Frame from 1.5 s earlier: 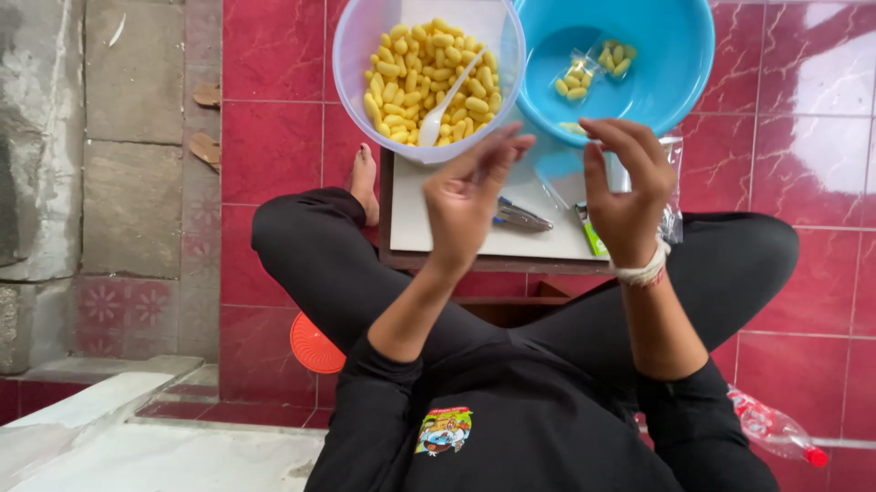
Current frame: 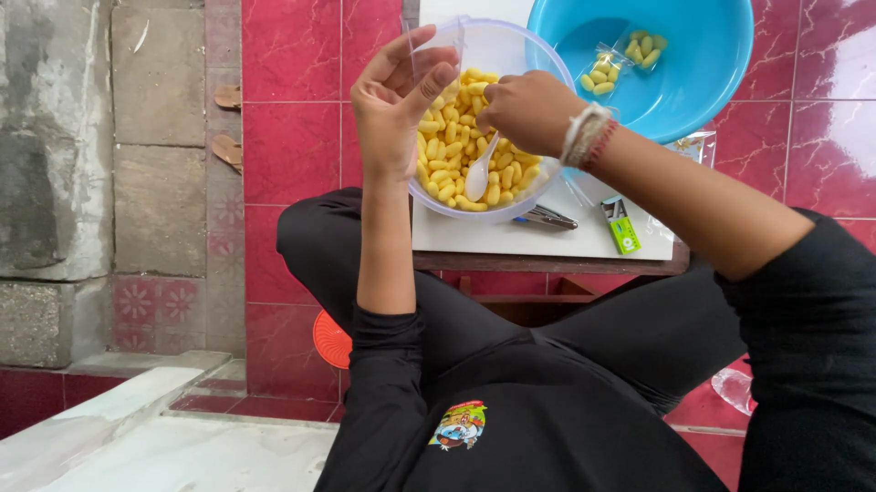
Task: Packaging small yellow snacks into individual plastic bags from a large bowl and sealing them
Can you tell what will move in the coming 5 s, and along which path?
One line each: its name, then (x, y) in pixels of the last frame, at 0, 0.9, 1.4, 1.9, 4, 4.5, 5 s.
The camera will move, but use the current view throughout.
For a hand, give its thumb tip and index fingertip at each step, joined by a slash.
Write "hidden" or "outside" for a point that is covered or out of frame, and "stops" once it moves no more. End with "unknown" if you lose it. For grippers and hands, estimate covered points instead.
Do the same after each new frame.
white plastic spoon: (485, 160) (484, 140) (486, 167) (477, 150) hidden hidden (538, 55)
small clear plastic bag: (435, 55) (438, 51) (438, 55) (421, 60) (492, 101) (490, 105) (472, 96)
spoonful of yellow snacks: hidden hidden hidden (455, 161) hidden hidden (468, 82)
left hand: (451, 73)/(432, 33) (450, 80)/(433, 39) (451, 80)/(432, 38) (437, 83)/(417, 39) (494, 113)/(497, 70) (492, 113)/(485, 68) (467, 96)/(472, 66)
right hand: (493, 130)/(485, 129) (510, 118)/(526, 128) (493, 160)/(511, 161) (497, 147)/(491, 144) unknown

